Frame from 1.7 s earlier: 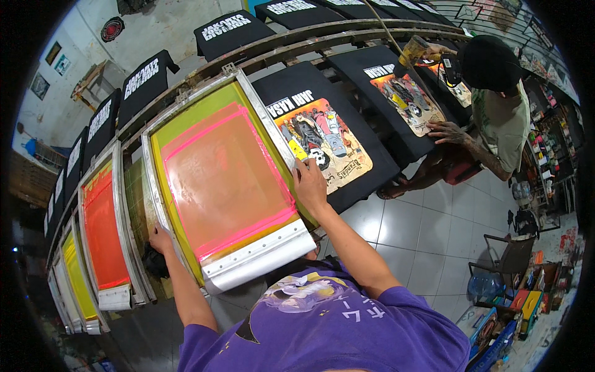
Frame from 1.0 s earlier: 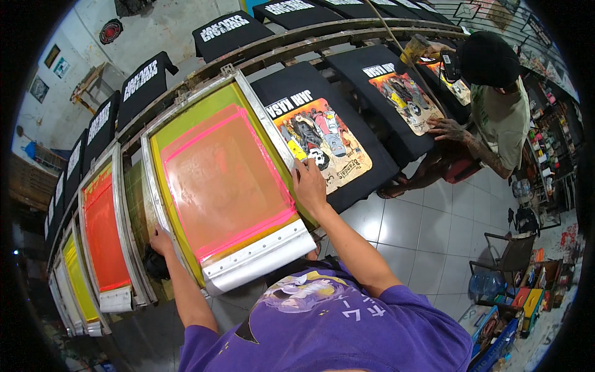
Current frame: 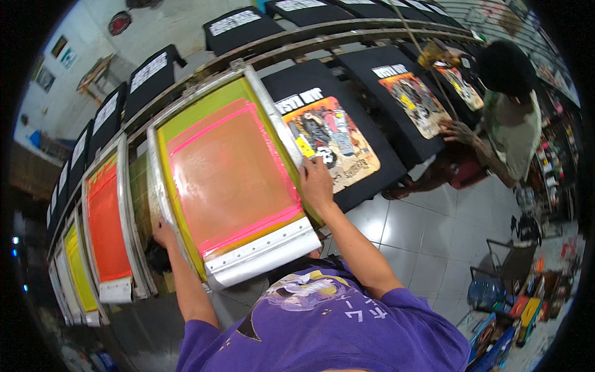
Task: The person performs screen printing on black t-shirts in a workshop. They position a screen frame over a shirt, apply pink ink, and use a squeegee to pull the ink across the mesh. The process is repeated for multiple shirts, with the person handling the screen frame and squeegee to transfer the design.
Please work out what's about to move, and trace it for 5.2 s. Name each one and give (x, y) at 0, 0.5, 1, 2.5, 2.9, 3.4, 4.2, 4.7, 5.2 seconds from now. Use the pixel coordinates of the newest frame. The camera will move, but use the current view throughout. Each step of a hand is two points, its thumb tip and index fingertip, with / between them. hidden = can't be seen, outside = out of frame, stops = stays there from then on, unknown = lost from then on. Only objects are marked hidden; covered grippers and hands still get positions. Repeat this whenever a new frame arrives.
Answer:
aluminium screen frame with pink ink: (233, 174) (224, 179) (227, 172) (232, 177) (236, 182) (233, 180) (231, 176) (313, 156) (326, 143)
left hand: (160, 215)/(161, 220) (163, 216)/(166, 219) (162, 216)/(167, 220) (158, 212)/(163, 216) (156, 209)/(158, 214) (157, 211)/(160, 215) (158, 213)/(163, 218) (232, 201)/(225, 197) (253, 188)/(245, 187)
right hand: (303, 168)/(306, 159) (306, 167)/(307, 157) (309, 168)/(310, 158) (307, 166)/(312, 168) (302, 165)/(307, 169) (305, 165)/(311, 167) (302, 164)/(323, 165) (394, 144)/(395, 147) (396, 126)/(396, 131)

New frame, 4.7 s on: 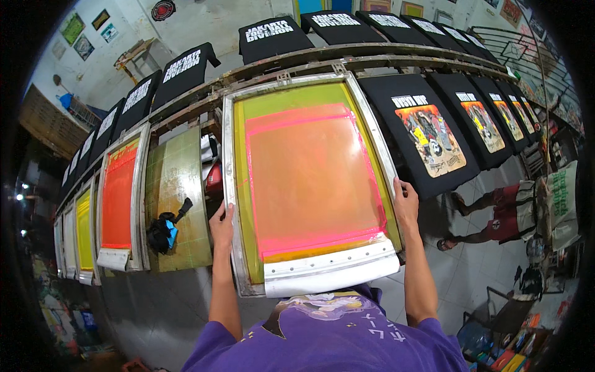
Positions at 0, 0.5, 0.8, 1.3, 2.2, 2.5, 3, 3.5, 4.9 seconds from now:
aluminium screen frame with pink ink: (310, 179) (326, 167) stops
aluminium-handled squeegee: (331, 271) (331, 271) (331, 271) (331, 271) (346, 241) (351, 243) (315, 134) (321, 154) (308, 114)
left hand: (229, 205)/(225, 200) (251, 197)/(245, 194) (255, 198)/(249, 194) (256, 197)/(250, 197) (314, 241)/(309, 224) (310, 255)/(316, 237) (278, 144)/(277, 135) (281, 162)/(281, 153) (278, 127)/(270, 121)
right hand: (394, 179)/(397, 182) (401, 161)/(403, 165) (405, 163)/(404, 167) (406, 164)/(405, 168) (395, 235)/(388, 219) (398, 223)/(394, 216) (358, 123)/(354, 120) (367, 139)/(361, 135) (353, 113)/(349, 104)

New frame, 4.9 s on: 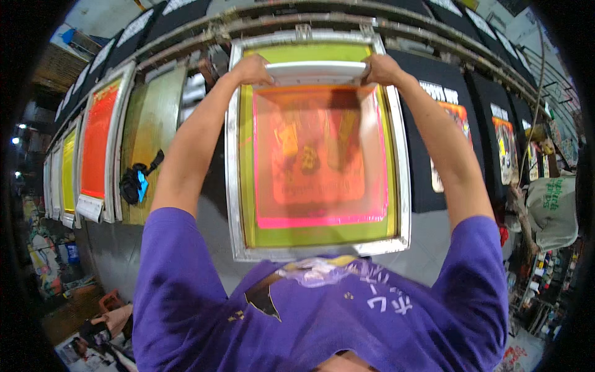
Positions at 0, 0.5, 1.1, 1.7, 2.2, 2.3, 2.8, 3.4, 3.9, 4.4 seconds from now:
aluminium screen frame with pink ink: (318, 145) (318, 145) (317, 143) (314, 145) (212, 202) (196, 220) (184, 288) (198, 313) (207, 295) (220, 249)
aluminium-handled squeegee: (315, 72) (321, 237) (307, 329) stops
left hand: (273, 82)/(265, 73) (269, 241)/(277, 226) (229, 224)/(233, 227) (217, 204)/(231, 213) (151, 306)/(157, 293) (153, 329)/(158, 315) (183, 367)/(186, 353) outside/(194, 361) (184, 364)/(189, 350) (177, 341)/(183, 327)
right hand: (368, 86)/(366, 73) (380, 228)/(371, 216) (405, 217)/(411, 212) (409, 174)/(405, 175) (309, 203)/(320, 192) (279, 216)/(294, 200) (238, 274)/(251, 247) (254, 310)/(266, 288) (278, 298)/(293, 274) (309, 238)/(316, 220)

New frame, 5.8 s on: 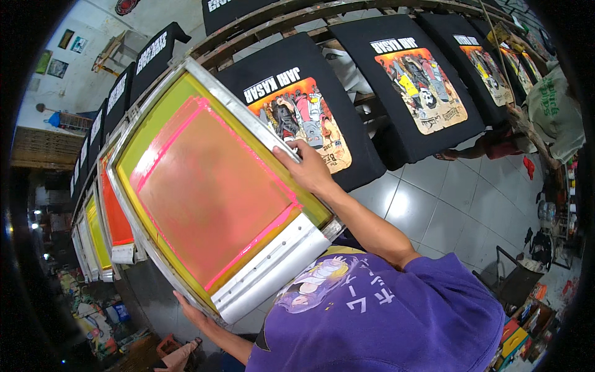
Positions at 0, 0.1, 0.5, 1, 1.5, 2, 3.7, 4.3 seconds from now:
aluminium screen frame with pink ink: (218, 189) (212, 197) (217, 205) (244, 172) (294, 137) (299, 131) (293, 134) (293, 134)
aluminium-handled squeegee: (271, 269) (271, 269) (271, 269) (271, 269) (271, 269) (271, 269) (248, 73) (227, 136)
left hand: (174, 292)/(185, 286) (177, 302)/(188, 295) (184, 307)/(194, 301) (186, 263)/(200, 260) (223, 211)/(235, 220) (236, 208)/(243, 211) (238, 97)/(235, 94) (309, 221)/(286, 208)
right hand: (276, 152)/(292, 148) (266, 158)/(283, 152) (266, 164)/(285, 156) (319, 143)/(331, 143) (385, 124)/(389, 132) (389, 117)/(392, 124) (311, 58)/(305, 55) (293, 113)/(288, 117)

